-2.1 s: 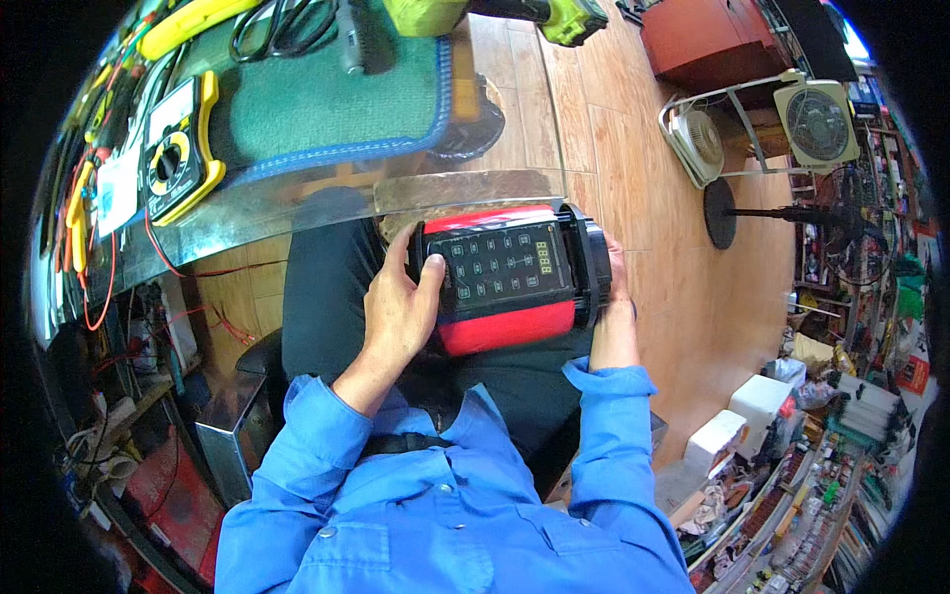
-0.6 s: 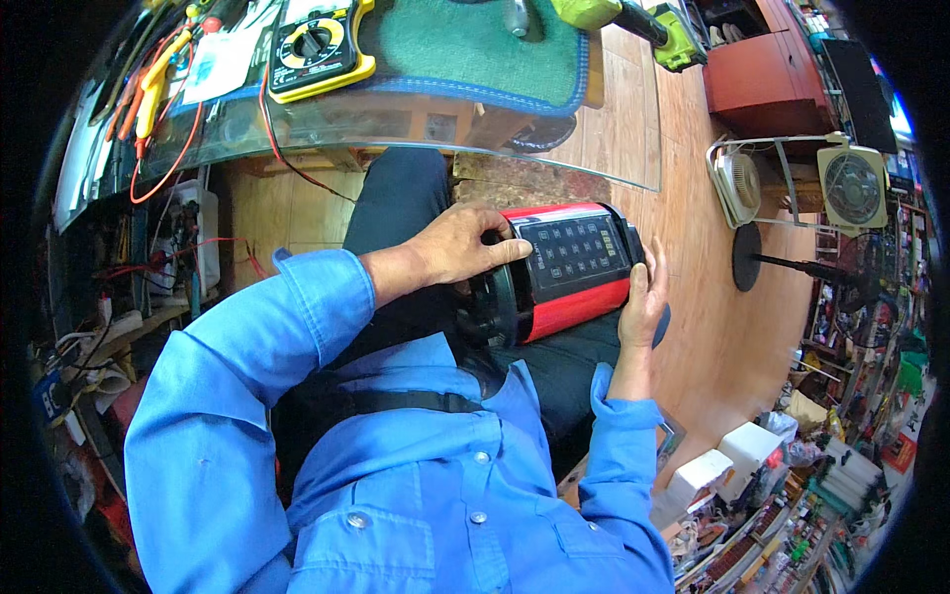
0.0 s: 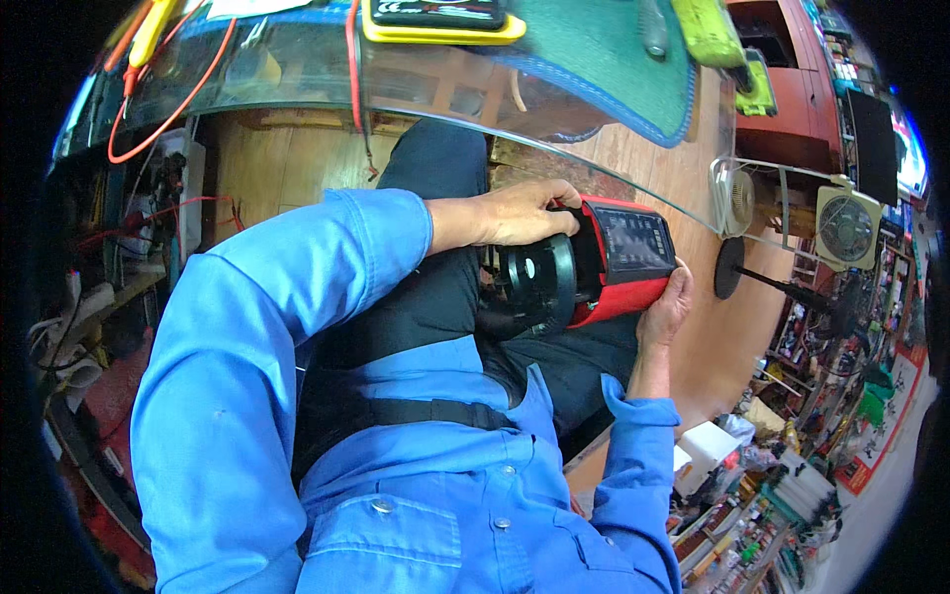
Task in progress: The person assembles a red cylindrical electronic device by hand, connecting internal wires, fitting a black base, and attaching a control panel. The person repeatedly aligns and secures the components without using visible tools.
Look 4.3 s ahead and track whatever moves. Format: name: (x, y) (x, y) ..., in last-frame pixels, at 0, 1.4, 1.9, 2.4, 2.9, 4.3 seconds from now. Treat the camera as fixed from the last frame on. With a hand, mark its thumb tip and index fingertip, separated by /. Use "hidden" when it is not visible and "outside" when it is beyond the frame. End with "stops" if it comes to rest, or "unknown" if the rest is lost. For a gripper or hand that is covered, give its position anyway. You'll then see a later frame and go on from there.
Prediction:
red and black blender base with control panel: (594, 267) (664, 360) (672, 360) (654, 346) stops
left hand: (575, 226)/(575, 214) (660, 395)/(677, 345) (637, 399)/(683, 359) (613, 344)/(658, 319) (606, 354)/(671, 305) (603, 365)/(632, 338)
right hand: (681, 271)/(668, 257) (746, 338)/(727, 325) (737, 326)/(719, 312) (734, 312)/(716, 302) (734, 313)/(719, 303) (731, 327)/(717, 320)

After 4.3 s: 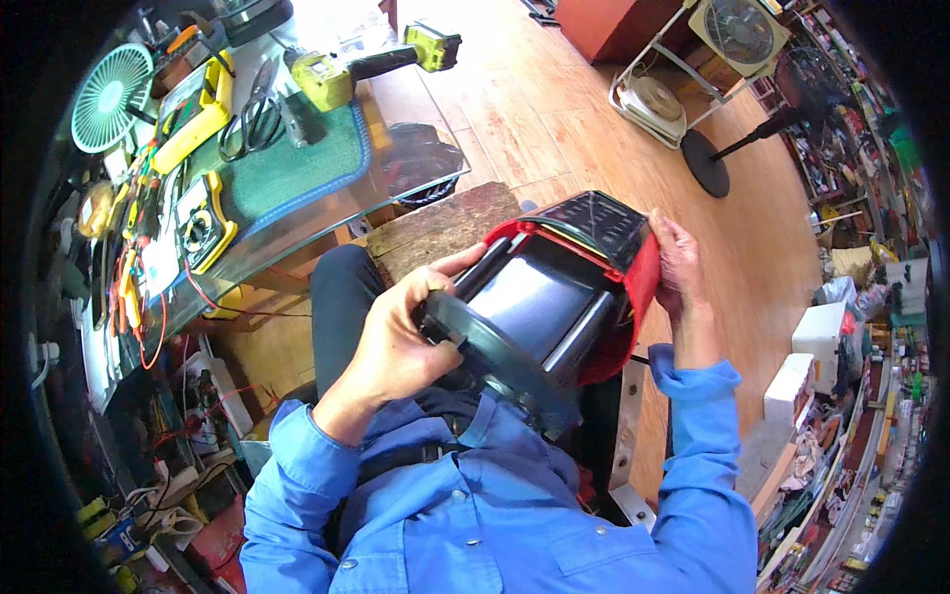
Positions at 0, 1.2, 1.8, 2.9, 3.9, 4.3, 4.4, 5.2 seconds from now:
red and black blender base with control panel: (552, 297) (546, 295) (533, 295) (548, 296) (641, 305) (648, 292) (645, 286) (633, 282)
left hand: (468, 344)/(458, 308) (475, 362)/(470, 289) (454, 352)/(446, 253) (460, 354)/(476, 267) (567, 349)/(580, 292) (581, 329)/(581, 262) (578, 330)/(577, 266) (556, 338)/(552, 275)
right hand: (655, 212)/(637, 219) (603, 178)/(592, 194) (605, 179)/(592, 192) (630, 200)/(611, 209) (703, 219)/(693, 232) (688, 195)/(683, 212) (679, 188)/(678, 206) (651, 185)/(661, 204)

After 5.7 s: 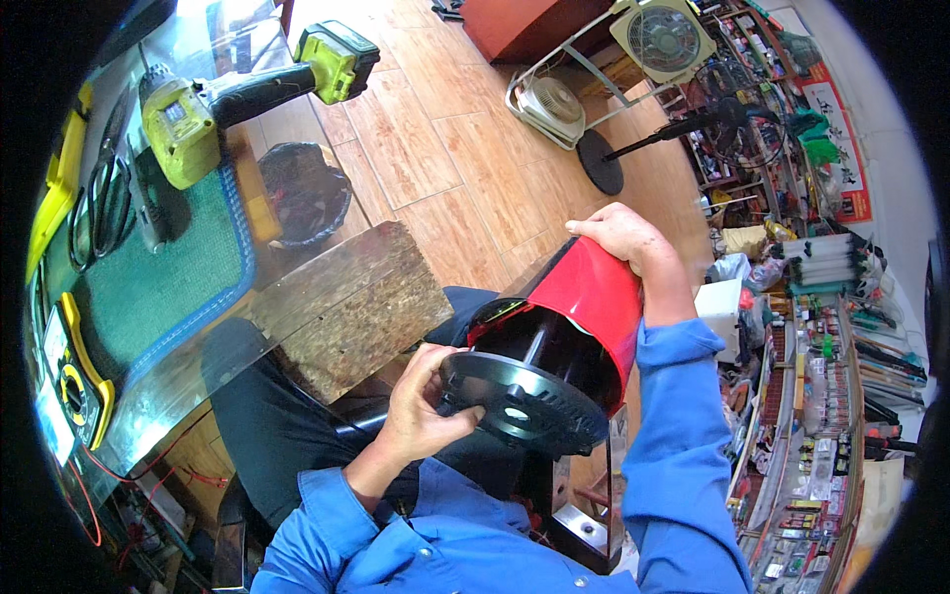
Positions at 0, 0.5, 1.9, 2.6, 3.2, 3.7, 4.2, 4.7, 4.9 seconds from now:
left hand: (476, 412)/(464, 352) (489, 425)/(477, 368) (509, 428)/(502, 382) (505, 416)/(503, 356) (486, 396)/(479, 335) (489, 391)/(477, 333) (480, 384)/(472, 332) (495, 395)/(489, 345) (492, 394)/(485, 346)
right hand: (565, 226)/(576, 238) (564, 226)/(574, 240) (575, 227)/(582, 247) (583, 223)/(586, 243) (581, 220)/(586, 240) (585, 220)/(588, 238) (583, 219)/(585, 236) (623, 230)/(614, 251) (639, 254)/(620, 248)

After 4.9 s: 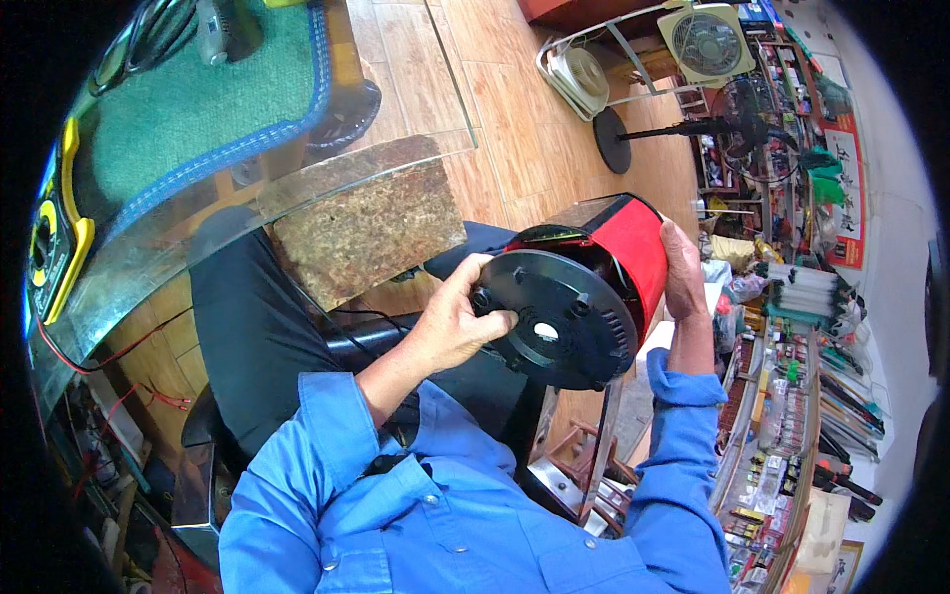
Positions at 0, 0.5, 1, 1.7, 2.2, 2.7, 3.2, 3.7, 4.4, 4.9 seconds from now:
red and black blender base with control panel: (582, 287) (580, 289) (571, 276) (573, 300) (563, 317) (508, 317) (507, 348) (510, 368) (484, 360) (459, 362)
left hand: (512, 321)/(511, 271) (505, 321)/(509, 286) (489, 311)/(503, 266) (484, 308)/(478, 280) (425, 262)/(470, 268) (361, 219)/(428, 228) (392, 245)/(444, 230) (437, 298)/(476, 247) (352, 230)/(400, 238) (311, 233)/(383, 263)
right hand: (665, 219)/(644, 212) (665, 217)/(640, 213) (653, 197)/(632, 195) (669, 285)/(659, 258) (659, 337)/(662, 287) (582, 401)/(621, 347) (620, 399)/(594, 348) (585, 426)/(587, 375) (577, 432)/(562, 368) (554, 444)/(577, 357)

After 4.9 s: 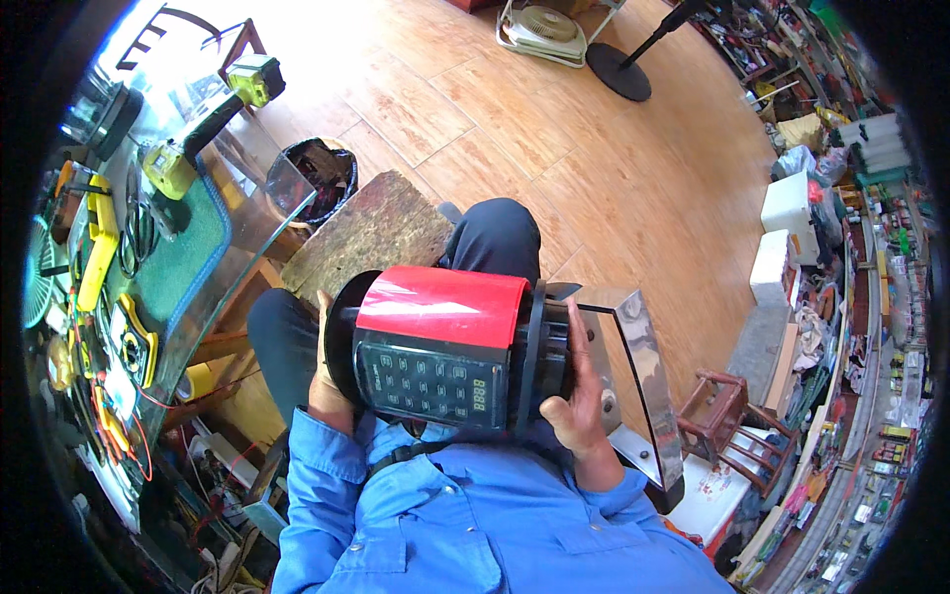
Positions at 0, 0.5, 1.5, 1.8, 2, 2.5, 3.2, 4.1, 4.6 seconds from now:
red and black blender base with control panel: (445, 349) (456, 340) (436, 330) (439, 324) (414, 326) (434, 319) (413, 292) (461, 258) (479, 273)
left hand: (314, 289)/(383, 287) (331, 282)/(390, 274) (366, 280)/(386, 274) (364, 279)/(391, 272) unknown
right hand: (533, 411)/(570, 308) (552, 408)/(598, 295) (488, 358)/(536, 253) (496, 354)/(541, 242) (492, 341)/(547, 229) (476, 356)/(495, 229) (468, 330)/(425, 219) (593, 220)/(576, 166) (645, 233)/(598, 214)

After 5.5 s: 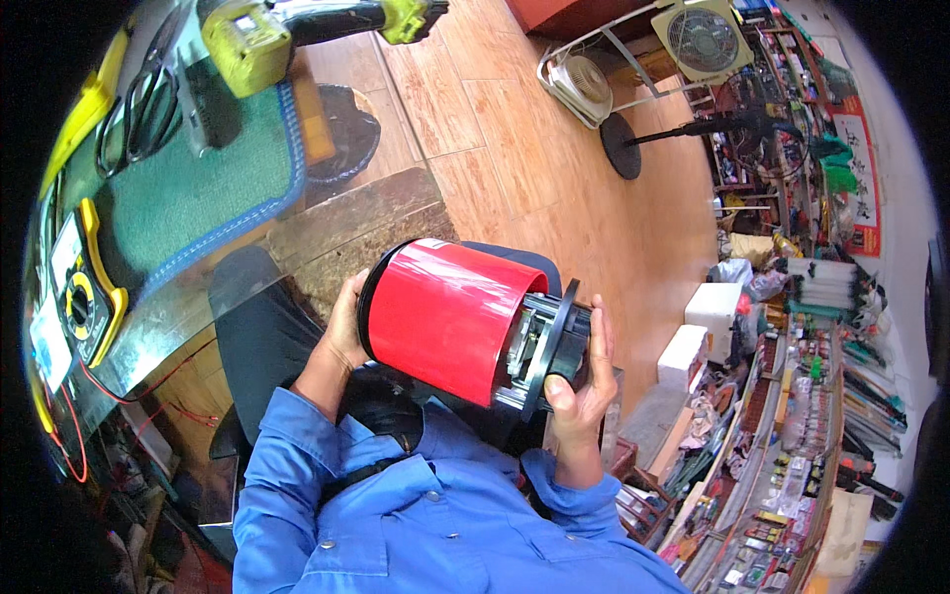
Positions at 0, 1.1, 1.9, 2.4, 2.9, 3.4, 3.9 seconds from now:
red and black blender base with control panel: (468, 327) (473, 327) (473, 326) (473, 326) (452, 336) (442, 331) (440, 322)
left hand: (366, 267)/(403, 270) (365, 264)/(409, 270) (372, 265)/(409, 271) (365, 263)/(407, 270) (345, 272)/(375, 278) (352, 266)/(372, 264) (355, 259)/(370, 257)
right hand: (548, 378)/(596, 306) (576, 359)/(598, 306) (565, 395)/(608, 309) (570, 380)/(597, 311) (518, 399)/(572, 312) (500, 394)/(558, 308) (495, 377)/(554, 292)

